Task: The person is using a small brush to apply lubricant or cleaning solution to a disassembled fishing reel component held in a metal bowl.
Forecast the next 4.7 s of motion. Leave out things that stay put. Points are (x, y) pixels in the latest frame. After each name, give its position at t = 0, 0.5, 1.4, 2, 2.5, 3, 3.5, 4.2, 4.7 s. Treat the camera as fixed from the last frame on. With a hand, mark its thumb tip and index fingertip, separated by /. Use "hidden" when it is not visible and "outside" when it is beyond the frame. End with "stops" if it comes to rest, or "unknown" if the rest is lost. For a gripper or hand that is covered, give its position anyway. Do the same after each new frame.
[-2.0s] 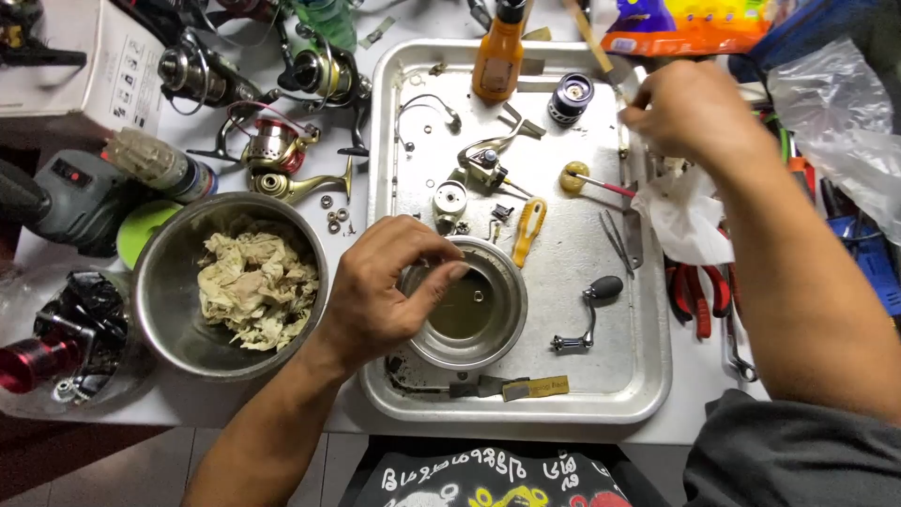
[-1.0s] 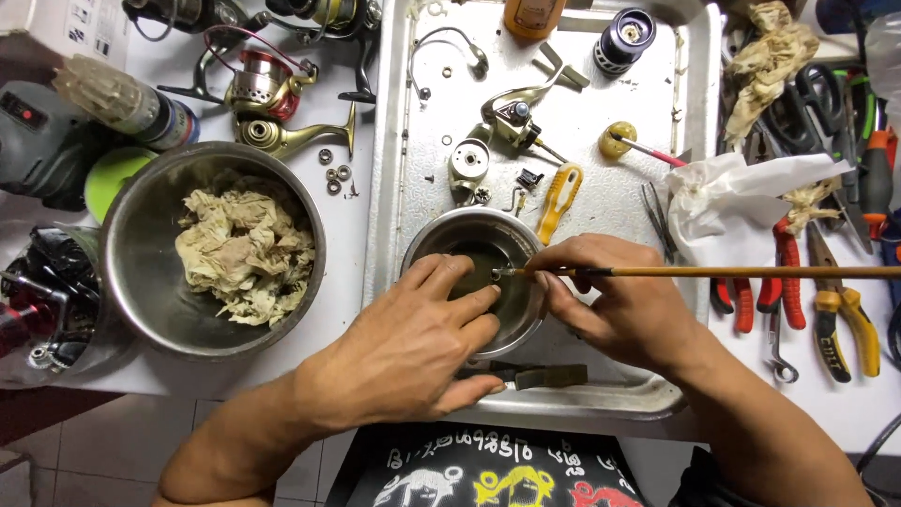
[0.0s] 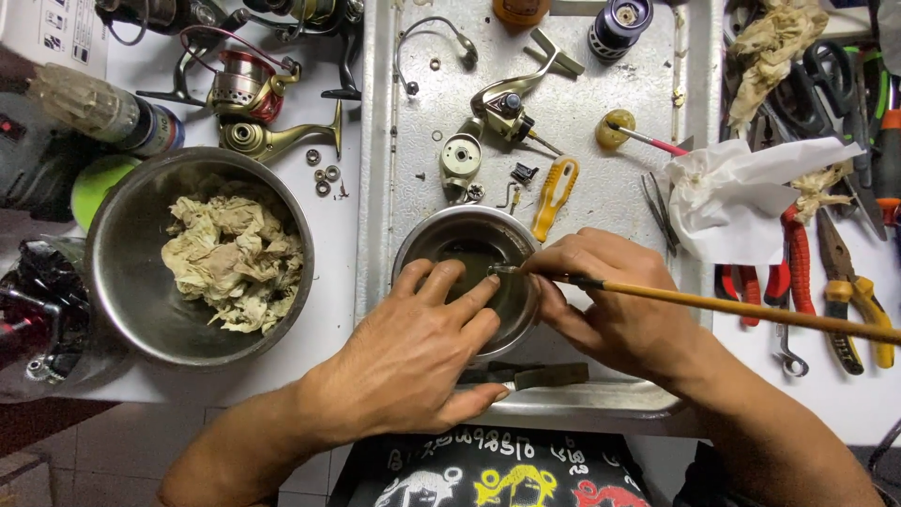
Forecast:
thin yellow-handled brush with black tape: (681, 297) (683, 295) (685, 288) (676, 308) (682, 305) (681, 314) (679, 299) (699, 322) (671, 398)
small metal ball bearing: (494, 272) (493, 271) (481, 275) hidden hidden hidden hidden (474, 287) (476, 275)
left hand: (506, 391)/(483, 322) (506, 391)/(483, 322) (492, 374)/(473, 315) (457, 286)/(454, 289) (460, 285)/(454, 281) (465, 281)/(456, 282) (465, 301)/(464, 287) (477, 307)/(498, 270) (485, 299)/(483, 264)
right hand: (531, 282)/(532, 269) (529, 281)/(526, 269) (529, 284)/(527, 272) (513, 311)/(501, 300) (519, 309)/(511, 298) (517, 310)/(510, 301) (538, 302)/(524, 296) (556, 311)/(546, 301) (532, 324)/(543, 310)

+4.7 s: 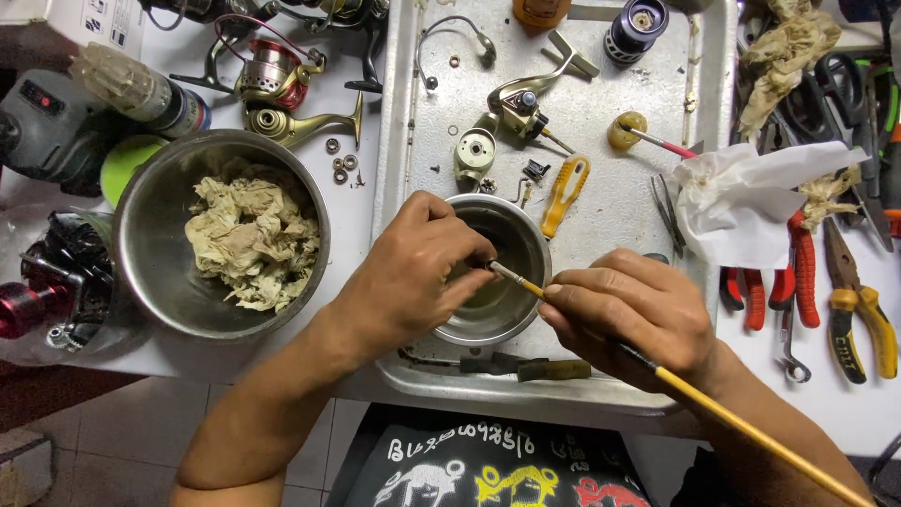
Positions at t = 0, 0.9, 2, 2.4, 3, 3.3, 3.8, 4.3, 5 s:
thin yellow-handled brush with black tape: (672, 380) (678, 362) (681, 401) (687, 397) (693, 398) (686, 412) (700, 365) (704, 346) (709, 341)
small metal ball bearing: (486, 263) (497, 278) (502, 283) (503, 286) (506, 293) stops
left hand: (493, 287)/(493, 253) (500, 292)/(499, 269) (510, 293)/(502, 272) (514, 299)/(502, 275) (516, 303)/(503, 277) (522, 298)/(506, 278) (518, 300)/(505, 278) (520, 287)/(501, 276) (519, 295)/(505, 279)
right hand: (539, 307)/(550, 293) (540, 311)/(545, 294) (548, 330)/(566, 310) (555, 331)/(569, 312) (555, 336)/(578, 321) (552, 343)/(570, 319) (561, 330)/(573, 309) (565, 319)/(566, 307) (567, 324)/(573, 312)

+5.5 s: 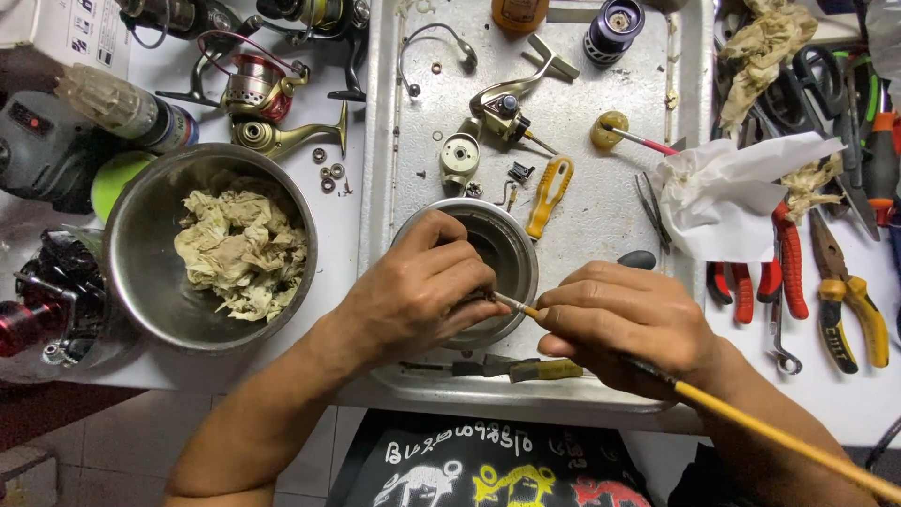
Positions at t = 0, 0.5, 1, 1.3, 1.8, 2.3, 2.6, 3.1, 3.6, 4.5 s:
thin yellow-handled brush with black tape: (677, 386) (682, 371) (686, 358) (689, 353) (669, 282) (655, 228) (662, 227) (800, 288) (736, 345) (733, 360)
small metal ball bearing: (491, 294) (490, 296) (496, 295) (494, 290) (486, 267) (436, 248) (446, 243) (493, 274) (506, 284) (503, 285)
left hand: (511, 310)/(490, 284) (507, 296)/(489, 281) (513, 300)/(491, 287) (508, 294)/(490, 282) (473, 279)/(492, 253) (435, 260)/(431, 228) (441, 260)/(439, 225) (486, 289)/(490, 253) (498, 295)/(503, 273) (496, 285)/(501, 273)
right hand: (536, 346)/(543, 318) (545, 348)/(541, 321) (549, 335)/(544, 308) (555, 322)/(548, 306) (662, 213)/(632, 183) (693, 235)/(693, 195) (694, 235)/(698, 191) (779, 288)/(667, 279) (595, 315)/(572, 301) (589, 326)/(567, 316)

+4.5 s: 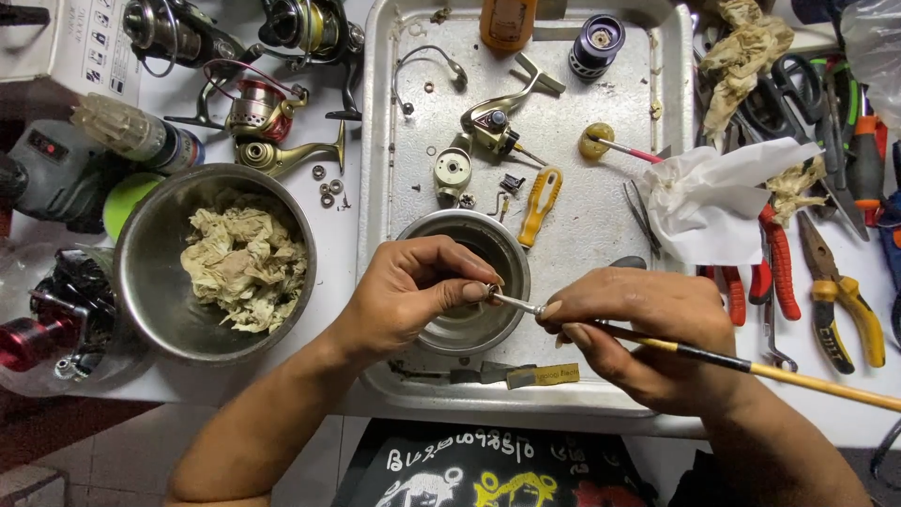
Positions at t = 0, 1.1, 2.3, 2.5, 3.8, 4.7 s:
thin yellow-handled brush with black tape: (704, 355) (699, 365) (695, 369) (701, 365) (723, 356) (705, 337)
left hand: (485, 292)/(489, 280) (485, 289)/(490, 277) (484, 286)/(489, 284) (486, 291)/(489, 285) (453, 272)/(455, 287) (477, 305)/(483, 280)
right hand: (569, 327)/(549, 318) (562, 328)/(545, 320) (560, 330)/(542, 319) (562, 331)/(544, 321) (584, 310)/(573, 302) (554, 310)/(547, 301)

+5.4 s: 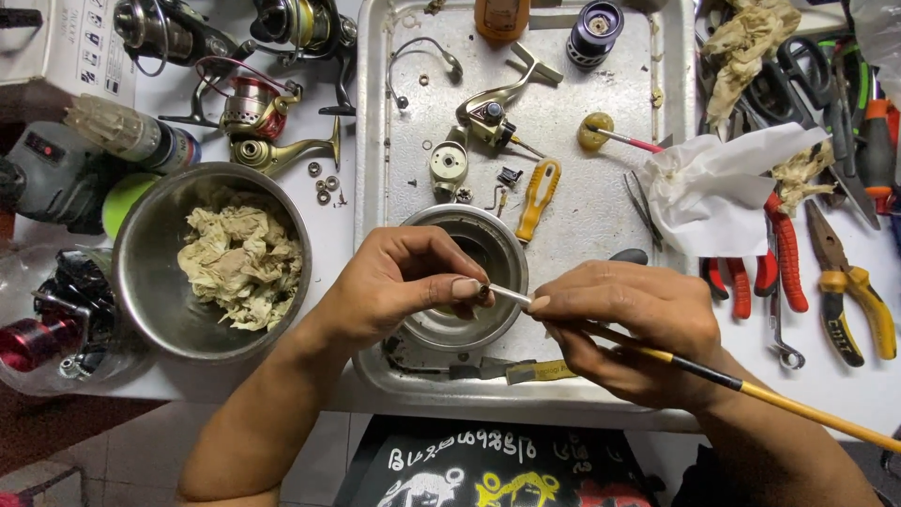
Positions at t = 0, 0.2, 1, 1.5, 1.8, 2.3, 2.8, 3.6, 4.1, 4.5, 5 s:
thin yellow-handled brush with black tape: (700, 370) (693, 376) (688, 386) (692, 385) (698, 382) (694, 382) (693, 380) (699, 374) (693, 387) (696, 381) (702, 378)
right hand: (546, 322)/(533, 309) (542, 325)/(532, 315) (545, 328)/(523, 324) (542, 323)/(525, 319) (548, 319)/(534, 313) (546, 317)/(534, 313) (546, 317)/(528, 307) (539, 322)/(520, 315) (531, 331)/(517, 325) (534, 321)/(521, 316) (540, 320)/(523, 314)

